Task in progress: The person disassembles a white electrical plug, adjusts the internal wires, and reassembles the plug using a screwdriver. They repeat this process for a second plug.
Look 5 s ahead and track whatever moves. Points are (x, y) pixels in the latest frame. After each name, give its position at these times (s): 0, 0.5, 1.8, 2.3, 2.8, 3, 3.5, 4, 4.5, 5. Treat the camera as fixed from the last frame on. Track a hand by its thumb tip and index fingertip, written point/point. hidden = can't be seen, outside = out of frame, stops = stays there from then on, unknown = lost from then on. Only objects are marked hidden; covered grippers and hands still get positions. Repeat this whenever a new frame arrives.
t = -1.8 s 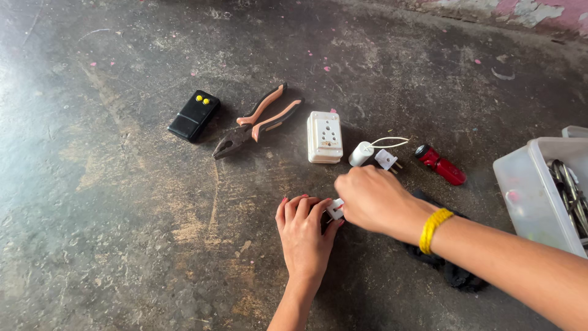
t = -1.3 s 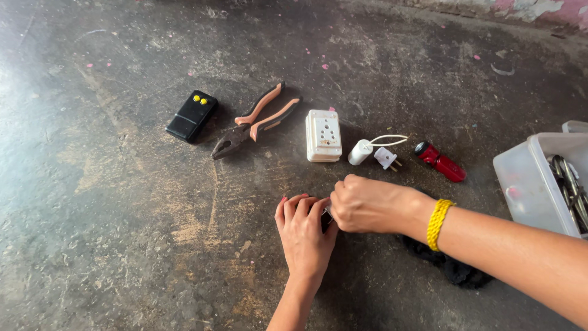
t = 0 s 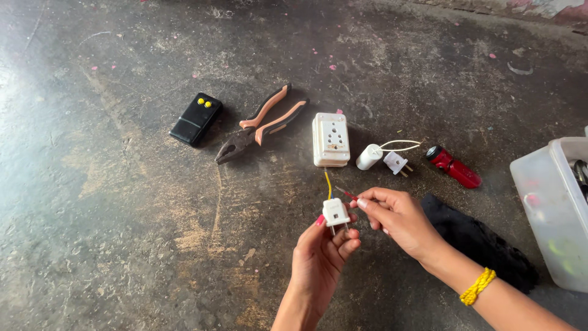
white plug with yellow and blue wires: (335, 212) (342, 218) (321, 218) (322, 217) (322, 218) (321, 218) (322, 219) (322, 220) (324, 225) (318, 219)
small red tester screwdriver: (351, 196) (354, 198) (336, 218) (331, 218) (328, 219) (326, 219) (329, 218) (329, 220) (343, 212) (357, 204)
left hand: (322, 215)/(345, 209) (326, 215)/(352, 214) (327, 232)/(309, 210) (325, 235)/(310, 211) (325, 235)/(311, 211) (324, 236)/(311, 212) (325, 236)/(311, 212) (325, 238)/(311, 213) (335, 234)/(314, 214) (324, 230)/(305, 208)
right hand: (362, 202)/(353, 206) (355, 209)/(347, 209) (348, 224)/(344, 215) (345, 217)/(344, 214) (350, 216)/(342, 214) (346, 215)/(336, 212) (341, 209)/(333, 209) (344, 210)/(340, 213) (336, 219)/(333, 211) (362, 210)/(361, 204)

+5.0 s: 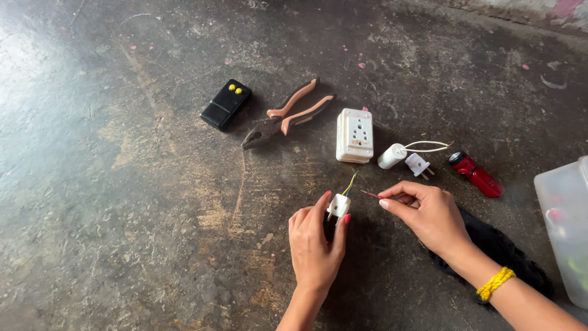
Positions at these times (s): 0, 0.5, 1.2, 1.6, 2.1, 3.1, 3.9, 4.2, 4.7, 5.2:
white plug with yellow and blue wires: (338, 206) (337, 191) (339, 190) (339, 190) (347, 196) (344, 197) (344, 196) (347, 195) (350, 197) (351, 198)
small red tester screwdriver: (378, 196) (370, 190) (355, 197) (358, 197) (353, 201) (364, 207) (377, 206) (375, 210) (370, 208) (363, 208)
left hand: (343, 217)/(326, 194) (321, 195)/(337, 192) (325, 193)/(341, 194) (326, 192)/(338, 194) (333, 194)/(341, 200) (331, 198)/(341, 200) (331, 199)/(340, 199) (332, 198)/(342, 197) (335, 199)/(345, 200) (338, 200)/(346, 202)
right hand: (382, 202)/(381, 197) (376, 199)/(376, 187) (372, 205)/(367, 196) (369, 197)/(370, 194) (371, 218)/(373, 218) (370, 203)/(374, 210) (377, 210)/(378, 199) (369, 211)/(373, 200) (371, 208)/(372, 200) (380, 223)/(376, 211)

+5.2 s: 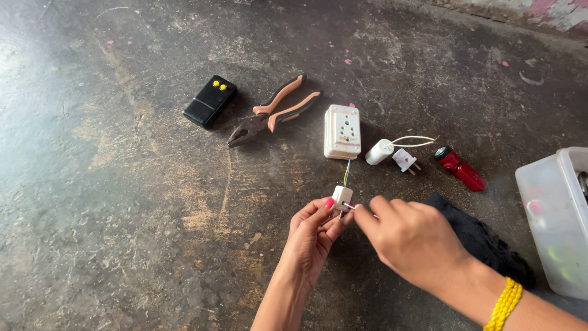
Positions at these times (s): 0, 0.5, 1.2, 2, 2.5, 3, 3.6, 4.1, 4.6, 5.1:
small red tester screwdriver: (354, 208) (346, 203) (348, 196) (397, 207) (390, 198) (375, 202) (394, 191) (387, 187) (395, 186) (359, 205)
left hand: (328, 200)/(337, 202) (323, 199)/(333, 198) (323, 193)/(333, 194) (339, 218)/(336, 188) (343, 224)/(339, 193) (346, 218)/(337, 197) stops
right hand: (371, 223)/(368, 211) (365, 222)/(351, 196) (368, 211)/(361, 199) (392, 210)/(396, 203) (388, 209)/(387, 195) (375, 208)/(371, 197) (386, 200)/(385, 191) (377, 197)/(382, 202) (385, 199)/(385, 193) (370, 217)/(372, 208)

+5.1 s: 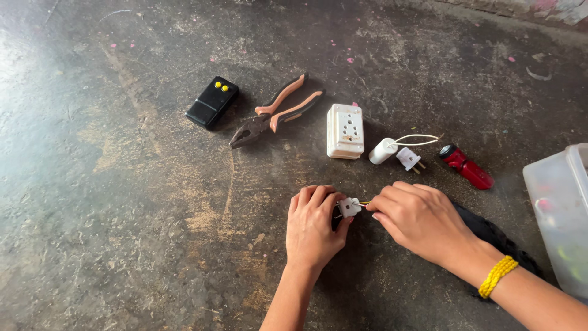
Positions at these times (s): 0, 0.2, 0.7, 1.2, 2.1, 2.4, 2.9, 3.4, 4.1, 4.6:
small red tester screwdriver: (365, 205) (362, 206) (380, 203) (381, 204) (370, 210) (354, 209) (360, 209) (370, 199) (383, 188) (396, 201)
right hand: (376, 217)/(377, 208) (372, 210)/(369, 202) (377, 209)/(376, 199) (381, 210)/(375, 202) (370, 216)/(370, 204) (370, 210)/(366, 208) (370, 208)/(362, 200) (368, 212)/(364, 208) (393, 195)/(386, 189) (396, 210)/(394, 203)

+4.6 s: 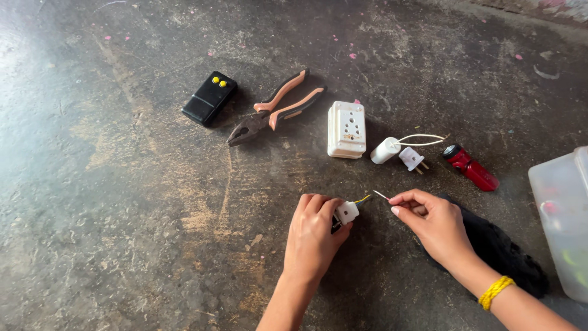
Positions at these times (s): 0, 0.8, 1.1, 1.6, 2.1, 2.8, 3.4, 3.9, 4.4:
white plug with yellow and blue wires: (345, 212) (357, 219) (352, 220) (354, 219) (353, 223) (352, 223) (354, 221) (358, 220) (360, 215)
white plug cover: hidden (362, 216) (385, 200) (390, 183) stops
small red tester screwdriver: (395, 201) (410, 196) stops
left hand: (347, 226)/(339, 201) (358, 237)/(350, 197) (358, 240)/(348, 199) (355, 240)/(341, 206) (355, 238)/(343, 211) (352, 236)/(343, 219) (337, 217)/(337, 207) (341, 216)/(345, 213) (356, 223)/(349, 204)
right hand: (395, 210)/(393, 203) (374, 227)/(366, 203) (393, 212)/(390, 191) (372, 216)/(368, 205) (360, 218)/(354, 209) (364, 227)/(356, 220) (376, 226)/(379, 217) (365, 218)/(373, 214) (368, 213)/(374, 204)

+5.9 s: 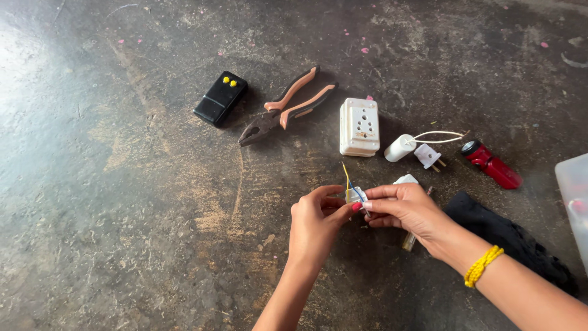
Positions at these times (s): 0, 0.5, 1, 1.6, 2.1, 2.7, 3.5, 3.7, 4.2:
left hand: (355, 204)/(340, 189) (343, 210)/(337, 189) (341, 188)/(355, 181) (338, 206)/(339, 192) (334, 206)/(333, 201) (327, 209)/(330, 206) (349, 208)/(355, 197) stops
right hand: (369, 201)/(359, 201) (361, 202)/(357, 193) (366, 205)/(367, 193) (366, 209)/(365, 197) (362, 216)/(363, 206) (372, 218)/(365, 206) (371, 200)/(372, 192) (367, 192)/(367, 190) (367, 194)/(373, 188)

